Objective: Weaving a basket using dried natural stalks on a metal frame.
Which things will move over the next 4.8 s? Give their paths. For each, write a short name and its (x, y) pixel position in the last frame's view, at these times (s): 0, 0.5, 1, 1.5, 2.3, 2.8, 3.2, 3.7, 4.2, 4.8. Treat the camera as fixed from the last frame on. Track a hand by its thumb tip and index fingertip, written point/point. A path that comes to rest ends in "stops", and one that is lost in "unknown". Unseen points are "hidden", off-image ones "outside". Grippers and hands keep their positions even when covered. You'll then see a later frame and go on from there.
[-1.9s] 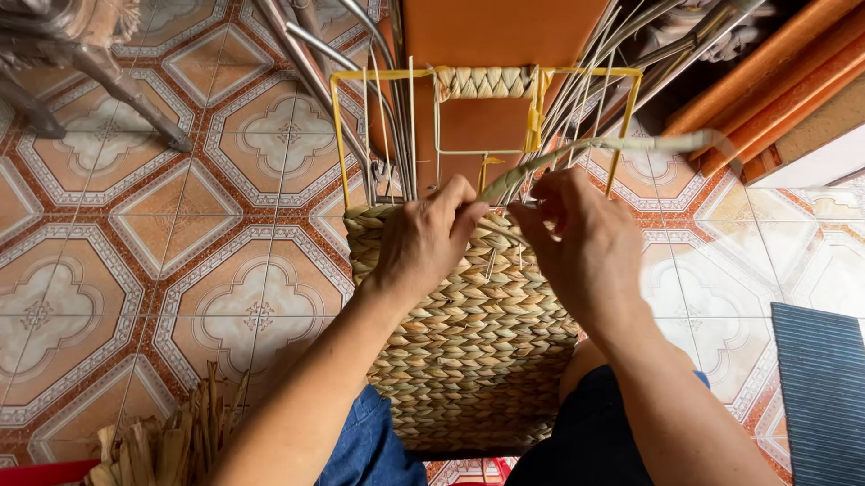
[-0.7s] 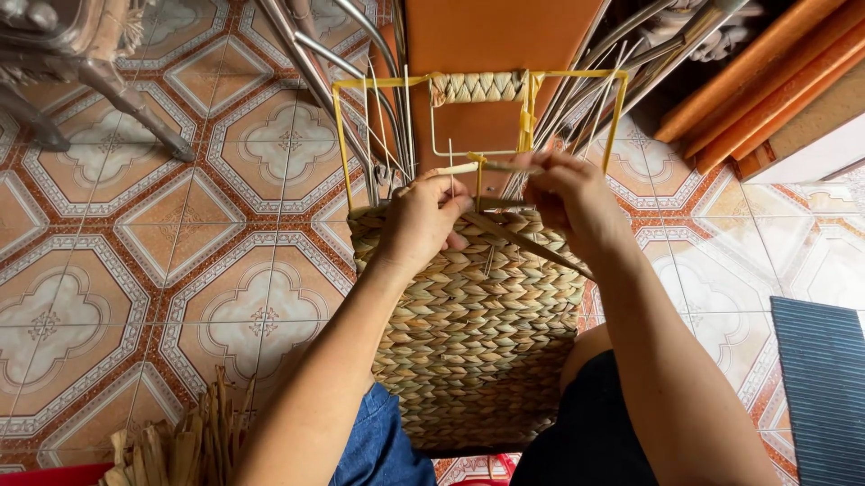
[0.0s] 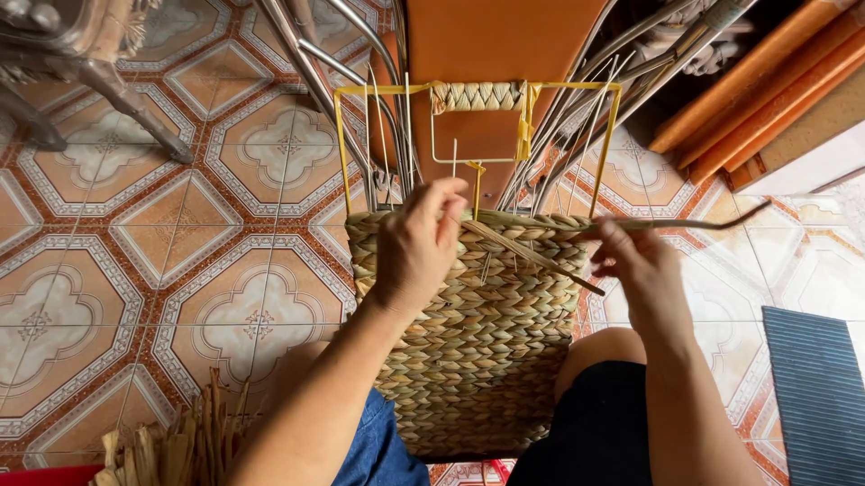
long greenish dried stalk: (649, 224) (551, 251) (544, 265) (543, 265) (533, 246) (597, 212) (613, 184) (549, 224) (569, 225) (574, 258)
short brown dried stalk: (530, 255) (520, 190) (537, 185) (509, 197) (519, 214) hidden hidden hidden hidden hidden
left hand: (460, 200)/(456, 189) (484, 210)/(482, 208) (484, 214)/(478, 209) (494, 207)/(501, 204) (496, 196)/(497, 196) (515, 209)/(506, 215) (502, 207)/(501, 207) (511, 216)/(523, 209) (511, 197)/(503, 190) (523, 209)/(518, 205)
right hand: (607, 229)/(598, 227) (606, 190)/(569, 195) (507, 203)/(498, 202) (520, 200)/(521, 187) (529, 239)/(536, 226) (557, 198)/(553, 190) (529, 200)/(521, 195) (569, 223)/(582, 207) (565, 233)/(583, 223) (565, 203)/(548, 195)

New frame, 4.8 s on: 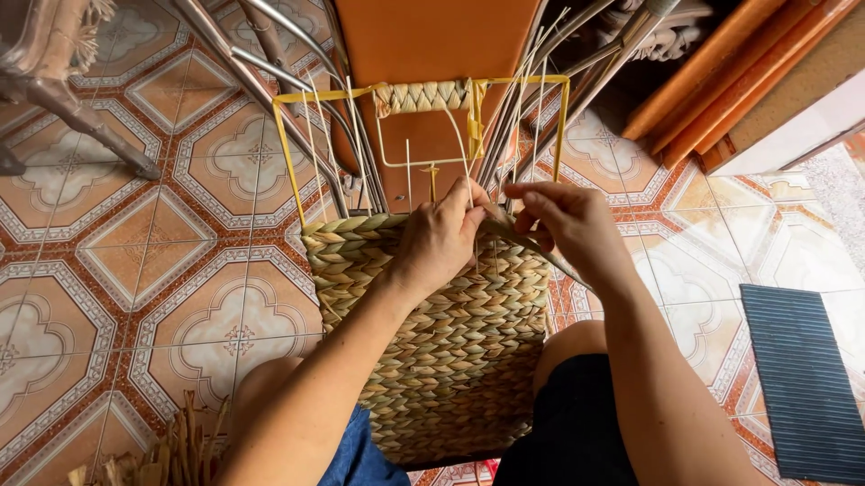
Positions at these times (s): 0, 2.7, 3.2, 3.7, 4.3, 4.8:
long greenish dried stalk: (541, 252) (551, 269) stops
long tan dried stalk: hidden hidden hidden hidden (180, 312) (489, 209)
right hand: (525, 198)/(508, 192) (532, 216)/(554, 221) (536, 217)/(554, 220) (531, 216)/(551, 220) (537, 210)/(556, 211) (513, 199)/(502, 195)

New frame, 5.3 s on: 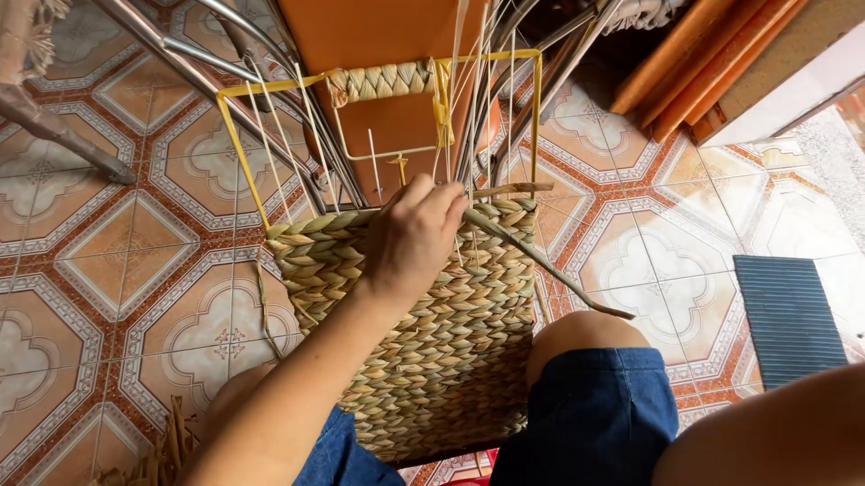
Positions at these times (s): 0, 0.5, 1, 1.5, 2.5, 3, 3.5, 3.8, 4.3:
long greenish dried stalk: (543, 265) (543, 265) (543, 265) (587, 186) (526, 203) (526, 205) (560, 207) (562, 234) (555, 233)
long tan dried stalk: (511, 189) (593, 204) (615, 198) (640, 234) (554, 258) (537, 214) (634, 150) (682, 78) (517, 203)
left hand: (469, 201)/(462, 188) (474, 212)/(468, 207) (476, 209)/(469, 205) (493, 203)/(490, 204) (497, 184)/(500, 184) (502, 193)/(503, 182) (511, 202)/(508, 192) (505, 183)/(503, 168) (519, 180)/(519, 187)
right hand: (730, 168)/(722, 178) (508, 201)/(503, 187) (479, 209)/(490, 198) (516, 202)/(519, 198) (545, 203)/(557, 201) (531, 230)/(541, 211) (537, 188)/(526, 180) (572, 172)/(558, 183) (533, 208)/(539, 193)

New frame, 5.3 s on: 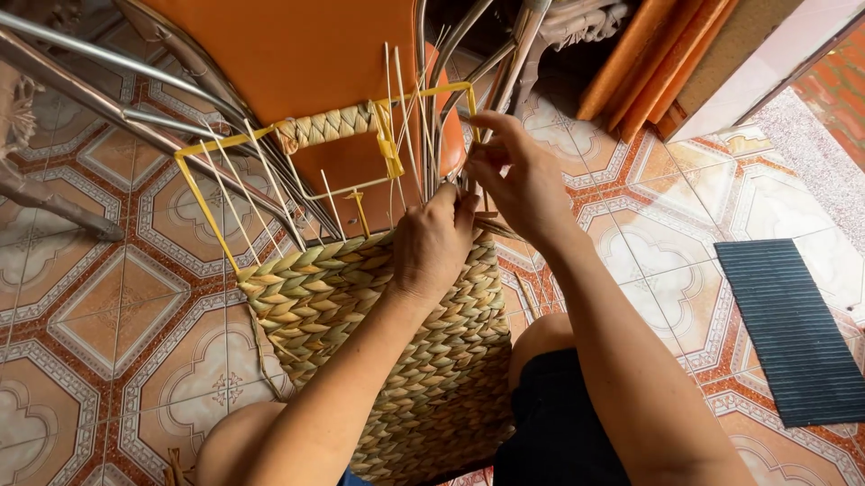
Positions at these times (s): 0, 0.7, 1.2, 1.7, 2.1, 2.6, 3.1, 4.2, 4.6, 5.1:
long greenish dried stalk: (476, 162) (496, 188) (463, 182) (465, 184) (519, 176) (508, 170) (440, 196) (444, 213) (440, 214) (435, 215)
long tan dried stalk: (500, 227) (525, 238) (527, 232) (592, 191) (483, 195) (440, 133) (463, 326) (447, 315) stops
left hand: (474, 198)/(465, 206) (464, 189)/(457, 181) (476, 184)/(477, 189) (469, 189)/(470, 188) (452, 175)/(453, 169) (455, 217)/(443, 207) (480, 343)/(481, 335) (426, 214)/(416, 221) (123, 398)/(122, 386) unknown
right hand: (476, 164)/(478, 128) (514, 159)/(500, 172) (501, 209)/(498, 198) (485, 197)/(490, 182) (492, 209)/(473, 189) (485, 206)/(477, 189) (470, 198)/(462, 187) (459, 194)/(465, 190) stops

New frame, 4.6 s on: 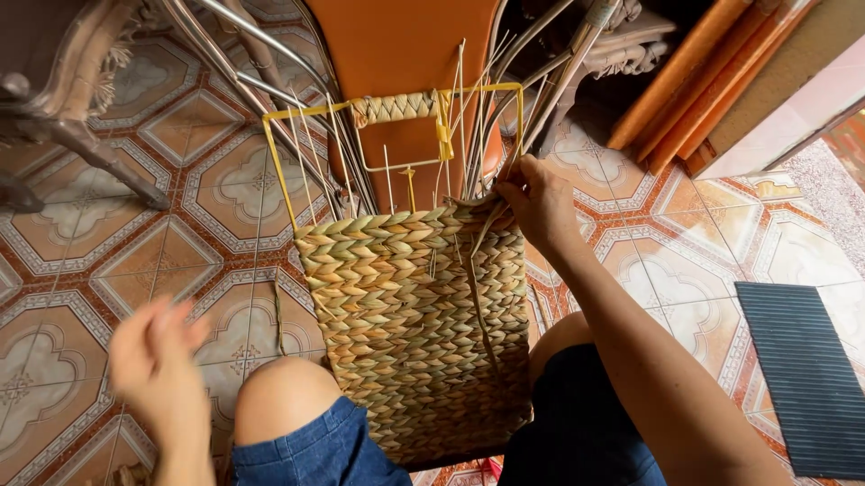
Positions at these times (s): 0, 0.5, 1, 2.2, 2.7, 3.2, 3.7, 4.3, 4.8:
long tan dried stalk: (476, 297) (476, 297) (476, 297) (476, 297) (476, 297) (476, 297) (465, 211) (409, 299) (466, 279)
wide golden dried stalk: hidden hidden (164, 481) (330, 299) (341, 296) (349, 291) (352, 310) (389, 286) (418, 266)
right hand: (502, 184)/(507, 184) (505, 185)/(508, 183) (504, 183)/(509, 182) (497, 186)/(497, 172) (510, 183)/(511, 175) (511, 204)/(511, 198) (543, 162)/(535, 163) (492, 187)/(487, 162) (491, 184)/(488, 173)

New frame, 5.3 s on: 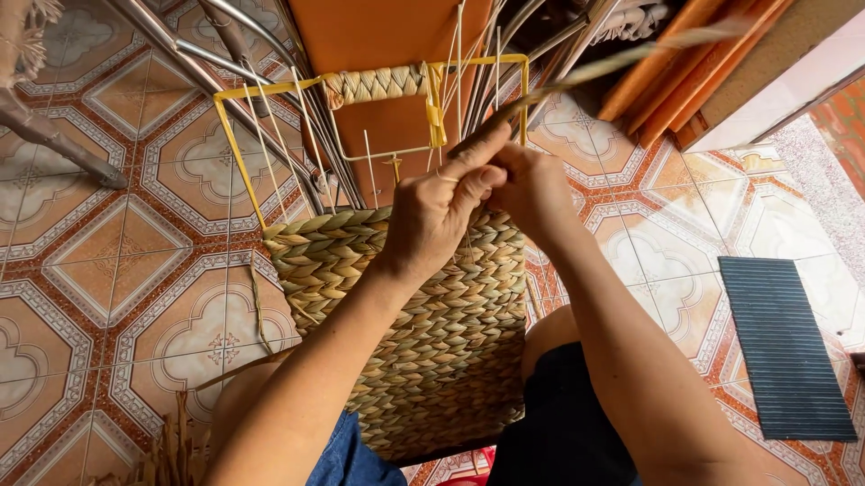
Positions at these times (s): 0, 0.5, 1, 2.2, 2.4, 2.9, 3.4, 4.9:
long tan dried stalk: (574, 78) (438, 92) (287, 228) hidden hidden hidden hidden hidden
wide golden dried stalk: (257, 364) (257, 364) (294, 346) (363, 196) (351, 170) (395, 230) (364, 190) (320, 159)
left hand: (496, 173)/(502, 145) (421, 195)/(397, 197) (476, 230)/(465, 171) (465, 146)/(461, 143) (455, 171)/(447, 180) (477, 165)/(469, 163) (458, 155)/(462, 158) (397, 163)/(387, 104)
right hand: (480, 172)/(475, 161) (479, 179)/(479, 176) (486, 172)/(483, 163) (481, 171)/(483, 165) (481, 172)/(482, 166) (485, 162)/(482, 160) (467, 158)/(467, 160) (460, 169)/(457, 168)

